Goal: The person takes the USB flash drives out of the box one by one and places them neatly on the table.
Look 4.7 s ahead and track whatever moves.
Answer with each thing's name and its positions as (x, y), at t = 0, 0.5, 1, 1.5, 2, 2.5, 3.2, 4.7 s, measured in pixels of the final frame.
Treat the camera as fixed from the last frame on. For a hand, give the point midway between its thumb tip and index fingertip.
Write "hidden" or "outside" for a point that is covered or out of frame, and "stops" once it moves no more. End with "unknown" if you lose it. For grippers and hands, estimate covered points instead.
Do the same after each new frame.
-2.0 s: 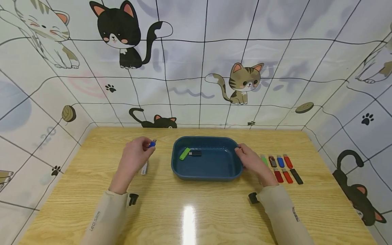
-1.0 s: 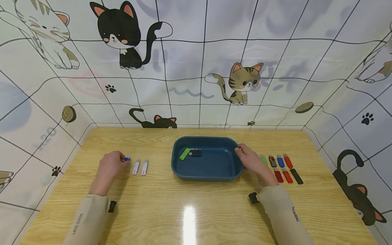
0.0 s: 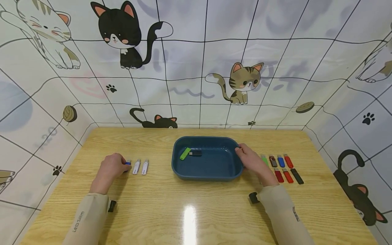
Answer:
left hand: (129, 167) (129, 167) (135, 152) (154, 145) (180, 145) (196, 149) (193, 153) (191, 151)

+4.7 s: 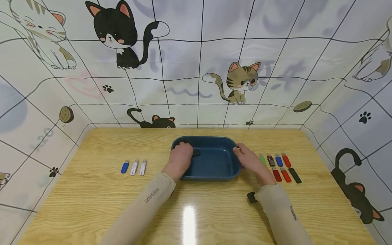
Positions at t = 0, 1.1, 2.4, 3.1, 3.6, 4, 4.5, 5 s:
green USB flash drive: hidden (191, 152) (131, 153) (119, 158) (115, 162) stops
left hand: (189, 151) (190, 154) (133, 153) (120, 159) (116, 164) (114, 166) (115, 166) (116, 163)

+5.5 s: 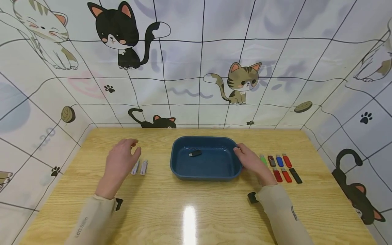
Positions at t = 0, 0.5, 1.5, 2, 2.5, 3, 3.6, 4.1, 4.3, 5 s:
left hand: (139, 146) (170, 145) (197, 152) (198, 153) (200, 155) (198, 153) (197, 153) (198, 155) (198, 154) (196, 152)

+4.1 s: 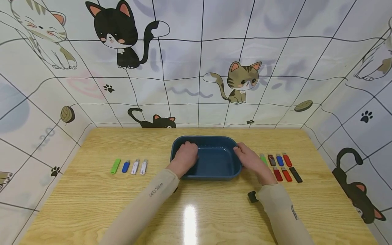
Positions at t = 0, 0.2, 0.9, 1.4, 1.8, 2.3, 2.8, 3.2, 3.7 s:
black USB flash drive: hidden hidden (193, 149) (183, 149) (172, 150) (153, 150) (136, 151) (117, 154) (104, 160)
left hand: (198, 155) (197, 154) (196, 151) (188, 150) (177, 151) (159, 150) (141, 151) (123, 155) (110, 162)

